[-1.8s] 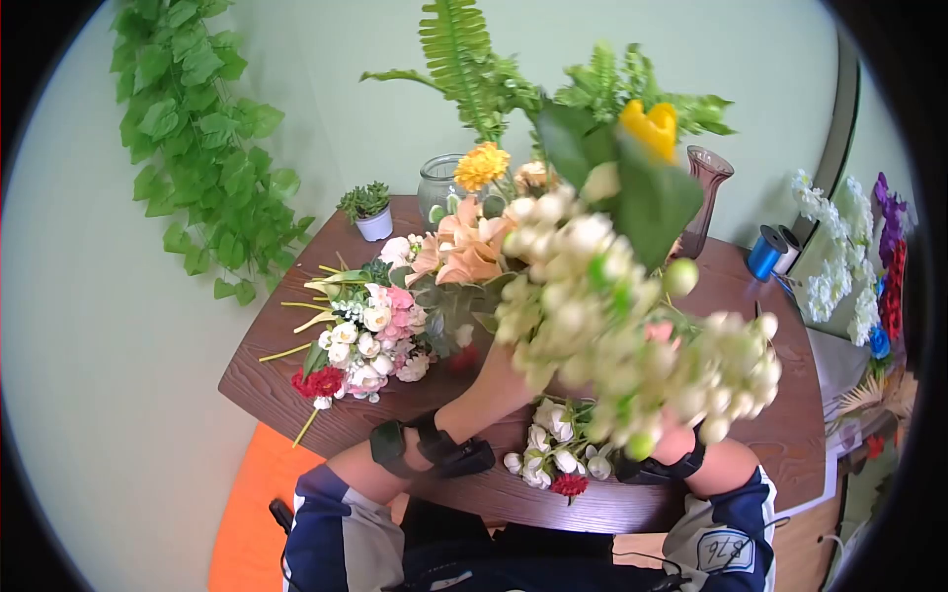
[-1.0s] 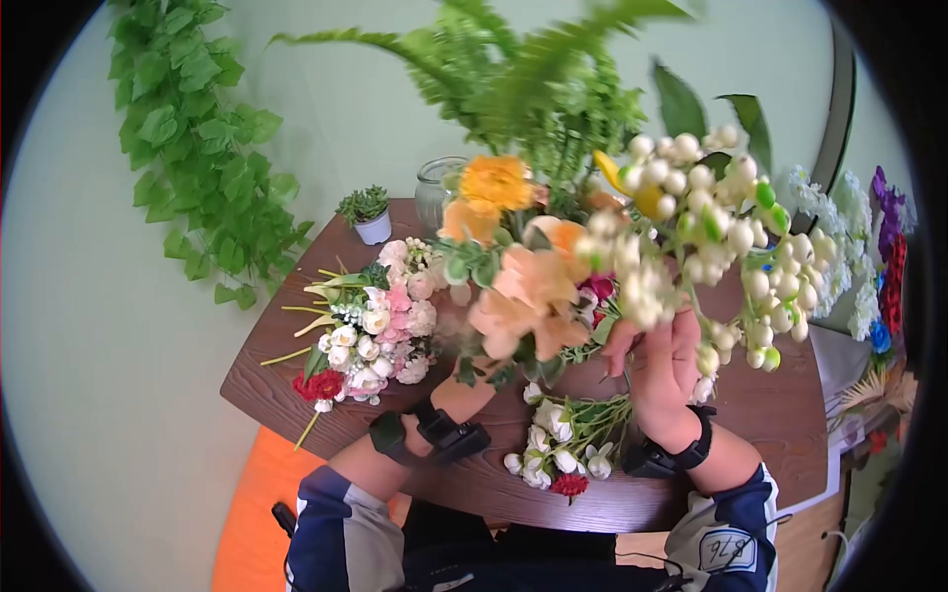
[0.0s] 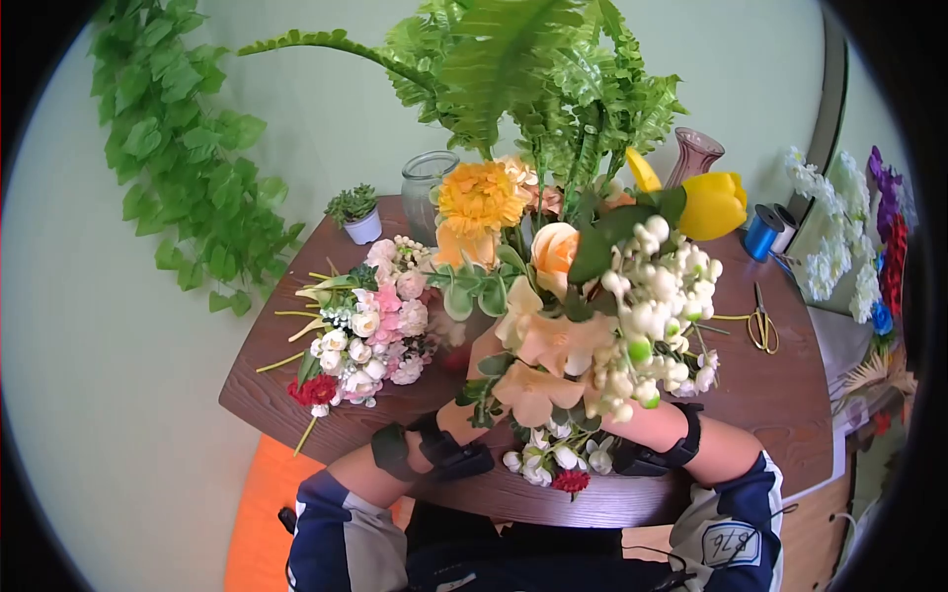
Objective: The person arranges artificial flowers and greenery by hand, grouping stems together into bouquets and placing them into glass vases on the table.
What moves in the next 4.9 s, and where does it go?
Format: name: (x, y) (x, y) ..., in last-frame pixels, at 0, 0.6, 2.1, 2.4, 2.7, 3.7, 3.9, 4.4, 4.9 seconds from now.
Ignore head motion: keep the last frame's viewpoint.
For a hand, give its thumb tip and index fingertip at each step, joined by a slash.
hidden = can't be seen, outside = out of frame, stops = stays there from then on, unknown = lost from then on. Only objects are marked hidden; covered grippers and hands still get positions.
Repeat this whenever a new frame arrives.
bouquet of ferns with peach and yellow flowers: (541, 244) (552, 264) (459, 206) (462, 200) (478, 196) (414, 200) (395, 204) (439, 188) (450, 188)
white berry sprig with leaves: (652, 311) (672, 324) (537, 222) (522, 267) (450, 318) (366, 290) (336, 320) (438, 230) (411, 246)
magenta peony: (600, 248) (600, 248) (600, 248) (600, 248) (600, 248) (600, 248) (600, 248) (588, 199) (621, 169)
sprig of small pale pink buds: hidden hidden (581, 295) (581, 295) (581, 295) (581, 295) (581, 295) (601, 204) (657, 175)
left hand: (542, 361)/(538, 333) (533, 363)/(530, 333) (489, 287)/(491, 315) (485, 299)/(484, 297) (474, 318)/(487, 318) (416, 280)/(473, 302) (418, 272)/(464, 297) (465, 282)/(487, 299) (445, 270)/(486, 302)
right hand: (570, 385)/(551, 365) (578, 402)/(570, 373) (554, 367)/(552, 351) (552, 358)/(557, 351) (543, 366)/(554, 361) (588, 302)/(600, 307) (635, 281)/(647, 286) (636, 259)/(641, 266) (678, 224)/(684, 214)

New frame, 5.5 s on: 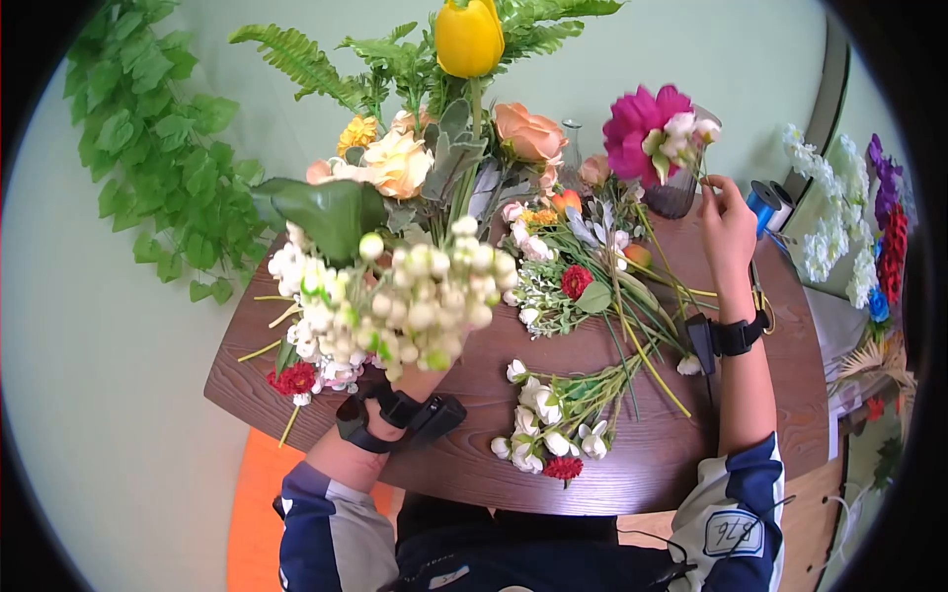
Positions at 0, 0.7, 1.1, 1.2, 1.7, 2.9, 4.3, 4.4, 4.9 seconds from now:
bouquet of ferns with peach and yellow flowers: (422, 178) (444, 176) (419, 180) (400, 178) (387, 172) (392, 180) (372, 190) stops
white berry sprig with leaves: (400, 296) (399, 301) (393, 305) (385, 307) (352, 311) (373, 336) (348, 343) stops
magenta peony: (646, 133) (659, 200) (669, 202) stops
sprig of small pale pink buds: (686, 139) (680, 218) (699, 239) stops
bunch of mauve and pink roses: (595, 204) (595, 204) (595, 204) (595, 204) (594, 183) (614, 110) (684, 192) (678, 178) (654, 152)
left hand: (404, 261)/(456, 281) (438, 276)/(463, 294) (448, 283)/(449, 296) (434, 280)/(453, 291) (409, 272)/(456, 284) (419, 277)/(464, 293) (404, 273)/(457, 282) (407, 274)/(461, 281) unknown
right hand: (709, 187)/(710, 180) (672, 226)/(682, 219) (603, 288)/(617, 282) (606, 289)/(619, 283) (617, 261)/(624, 258) (648, 234)/(652, 208) (642, 240)/(643, 248) (644, 236)/(643, 247) (628, 235)/(623, 238)

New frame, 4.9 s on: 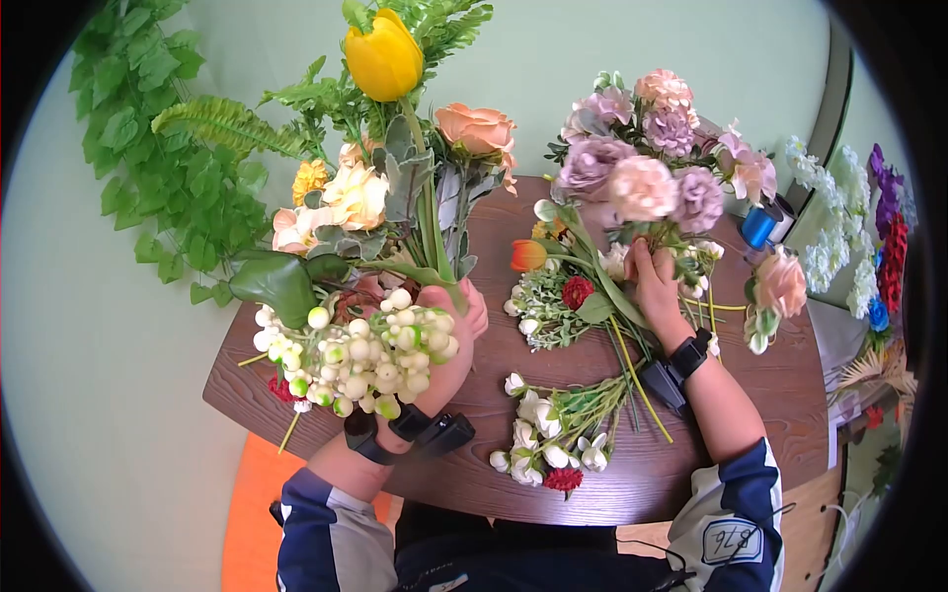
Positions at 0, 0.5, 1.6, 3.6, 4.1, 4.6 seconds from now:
bunch of mauve and pink roses: (662, 166) (636, 164) (650, 163) (629, 165) (626, 161) (622, 162)

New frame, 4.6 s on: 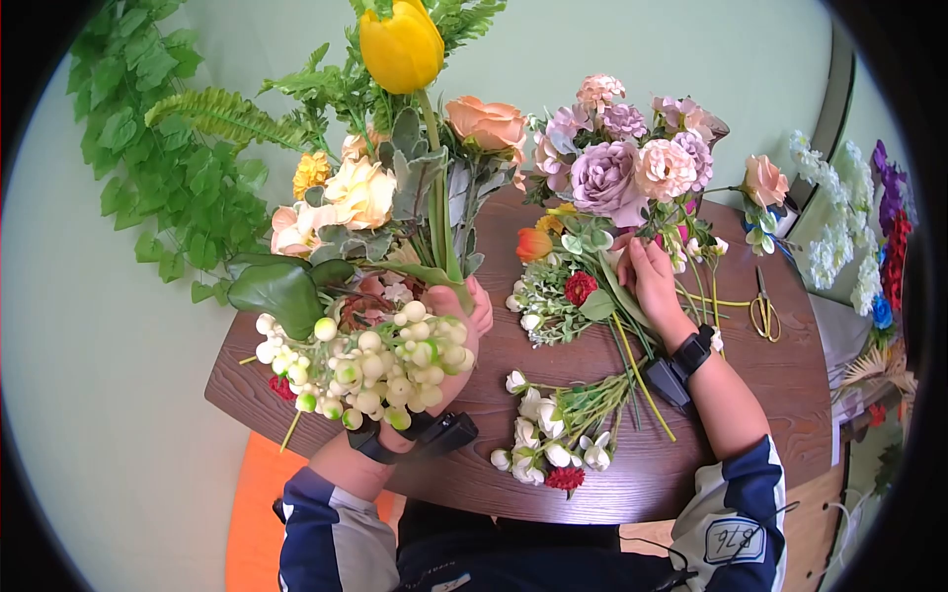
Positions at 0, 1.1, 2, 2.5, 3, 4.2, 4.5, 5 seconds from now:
white berry sprig with leaves: hidden hidden (362, 361) (365, 365) (366, 358) (380, 375) stops
bunch of mauve and pink roses: (625, 155) (628, 156) (614, 168) (609, 171) (608, 172) (602, 175) stops
right hand: (634, 238)/(614, 248) (634, 237)/(614, 248) (627, 245)/(621, 260) (627, 243)/(623, 267) (626, 244)/(612, 255) stops

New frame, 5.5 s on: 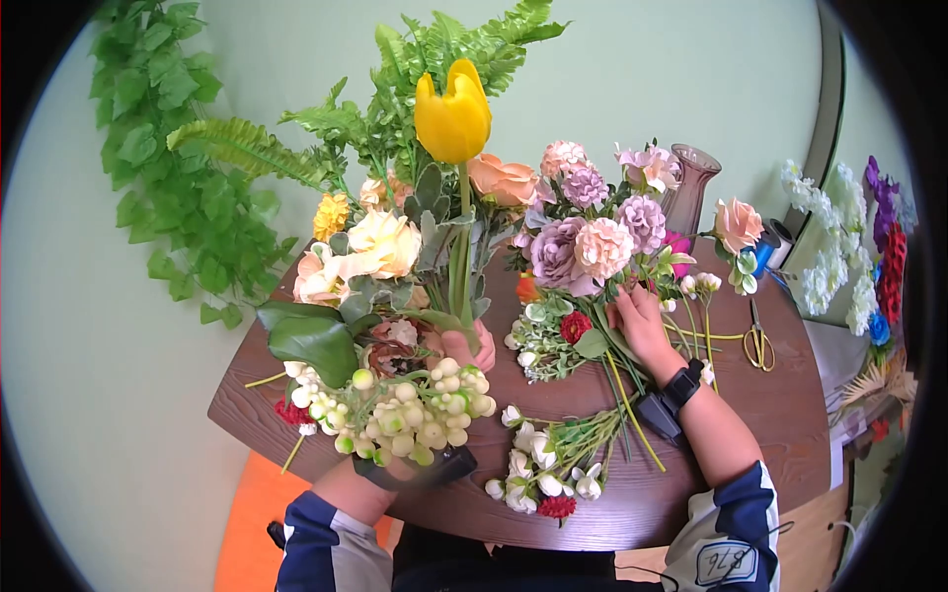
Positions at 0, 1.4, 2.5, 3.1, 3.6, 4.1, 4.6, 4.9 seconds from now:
bunch of mauve and pink roses: (595, 222) (595, 220) (583, 227) (587, 227) (578, 231) stops

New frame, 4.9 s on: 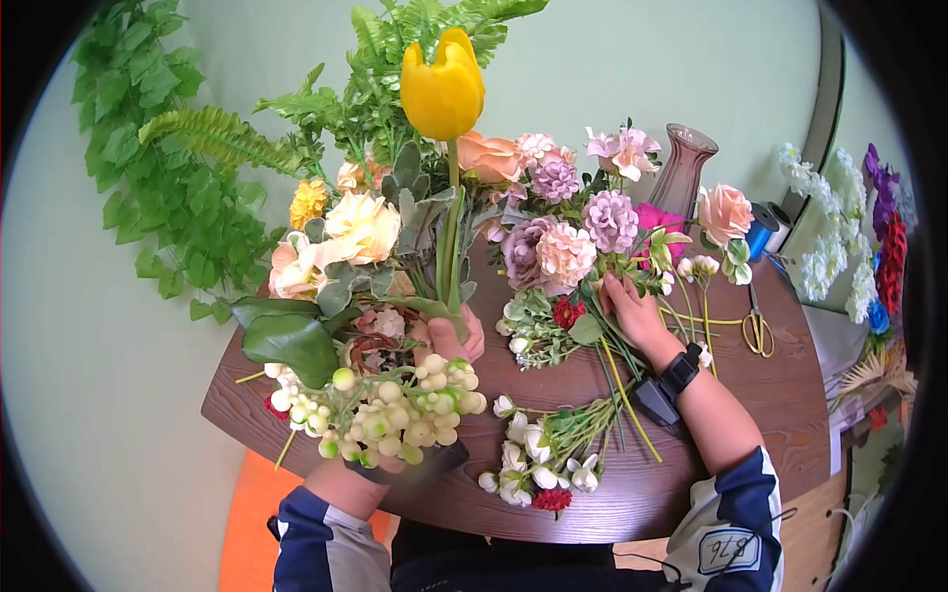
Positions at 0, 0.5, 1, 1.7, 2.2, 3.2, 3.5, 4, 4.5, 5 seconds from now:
left hand: (423, 321)/(461, 320) (441, 314)/(457, 333) (443, 320)/(458, 336) (420, 322)/(452, 331) (434, 318)/(458, 332) (421, 316)/(466, 317) stops
right hand: (604, 279)/(595, 284) (604, 280)/(595, 283) (603, 280)/(593, 283) (603, 282)/(594, 283) (602, 281)/(595, 284) (602, 280)/(595, 286) (603, 279)/(596, 286) (603, 280)/(598, 288) (604, 282)/(607, 297) (603, 282)/(609, 302)

